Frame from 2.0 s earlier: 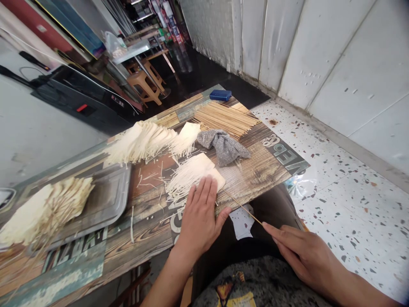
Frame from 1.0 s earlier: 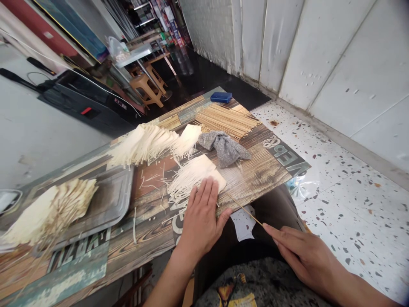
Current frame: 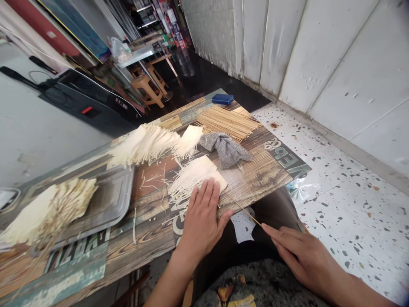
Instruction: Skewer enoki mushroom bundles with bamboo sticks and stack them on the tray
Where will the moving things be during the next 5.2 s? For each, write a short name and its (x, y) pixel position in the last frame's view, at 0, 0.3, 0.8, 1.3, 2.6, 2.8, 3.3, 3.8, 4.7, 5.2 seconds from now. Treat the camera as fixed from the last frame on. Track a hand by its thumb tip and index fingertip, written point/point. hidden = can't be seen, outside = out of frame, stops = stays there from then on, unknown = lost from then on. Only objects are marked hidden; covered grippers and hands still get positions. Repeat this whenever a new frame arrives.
bamboo skewer: (246, 211) (245, 211) (246, 211) (240, 207) (235, 203) (235, 203) (232, 202) stops
right hand: (278, 241)/(259, 224) (277, 241)/(258, 224) (280, 242)/(261, 224) (265, 231)/(247, 212) (256, 225)/(241, 210) (254, 225)/(240, 210) (248, 223)/(236, 208) (246, 218)/(234, 204) (253, 227)/(239, 211) (250, 223)/(236, 209)

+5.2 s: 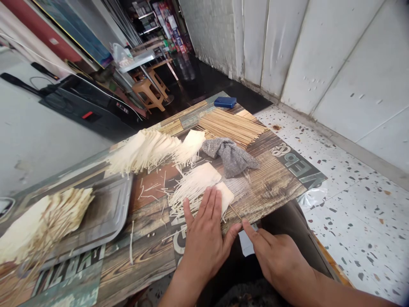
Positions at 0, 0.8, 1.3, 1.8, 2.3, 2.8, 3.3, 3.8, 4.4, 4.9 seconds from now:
right hand: (261, 242)/(244, 224) (255, 236)/(239, 218) (260, 239)/(241, 217) (261, 240)/(244, 219) (262, 238)/(243, 218) (263, 238)/(244, 218) (265, 240)/(244, 219) (262, 238)/(244, 217) (264, 238)/(244, 218) (266, 239)/(245, 218)

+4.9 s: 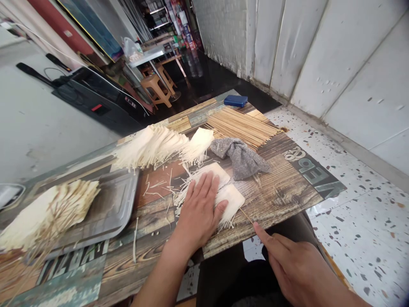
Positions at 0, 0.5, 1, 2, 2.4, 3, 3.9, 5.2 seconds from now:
bamboo skewer: (246, 215) (245, 214) (245, 213) (245, 214) (242, 212) (241, 211) (242, 211) (238, 209)
right hand: (278, 250)/(255, 225) (275, 247)/(253, 223) (273, 245)/(251, 222) (272, 247)/(247, 218) (269, 245)/(247, 221) (271, 244)/(248, 220) (277, 246)/(249, 219) (268, 251)/(242, 217)

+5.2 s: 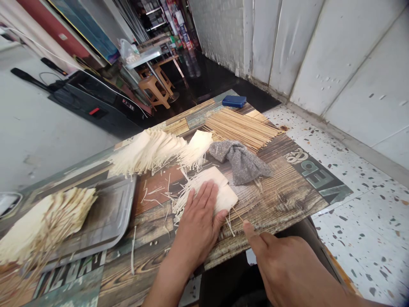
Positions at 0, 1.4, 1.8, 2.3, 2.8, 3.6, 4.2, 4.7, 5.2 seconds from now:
bamboo skewer: (239, 216) (236, 212) (234, 211) (233, 209) (230, 207) hidden hidden hidden hidden
enoki mushroom bundle: (223, 202) (223, 202) (223, 202) (223, 202) (223, 202) (223, 202) (213, 208) (182, 228) (209, 221)
enoki mushroom bundle: (204, 181) (204, 181) (204, 181) (204, 181) (204, 181) (204, 181) (203, 180) (157, 181) (187, 197)
left hand: (224, 210)/(219, 185) (221, 202)/(217, 178) stops
right hand: (272, 262)/(244, 224) (263, 250)/(242, 220) (259, 248)/(238, 220) (258, 244)/(236, 217) (249, 241)/(231, 213) (242, 223)/(227, 205) (236, 219)/(226, 205) (216, 272)/(199, 244) (233, 243)/(215, 229)

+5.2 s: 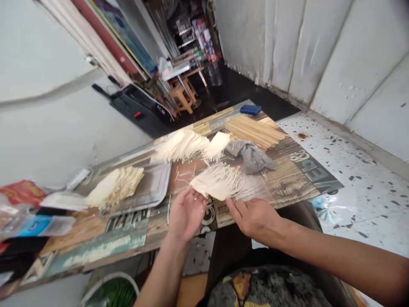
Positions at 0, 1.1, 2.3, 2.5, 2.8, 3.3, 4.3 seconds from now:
enoki mushroom bundle: (225, 184) (230, 193) (234, 192) (233, 192) stops
enoki mushroom bundle: (208, 178) (212, 186) stops
left hand: (193, 184)/(207, 175) (211, 222)/(206, 200) (208, 220)/(208, 200) stops
right hand: (239, 210)/(227, 200) (257, 216)/(234, 208) (261, 207)/(240, 204) (261, 208)/(239, 204) (260, 208)/(238, 204) (258, 211)/(235, 203) (258, 213)/(234, 204)

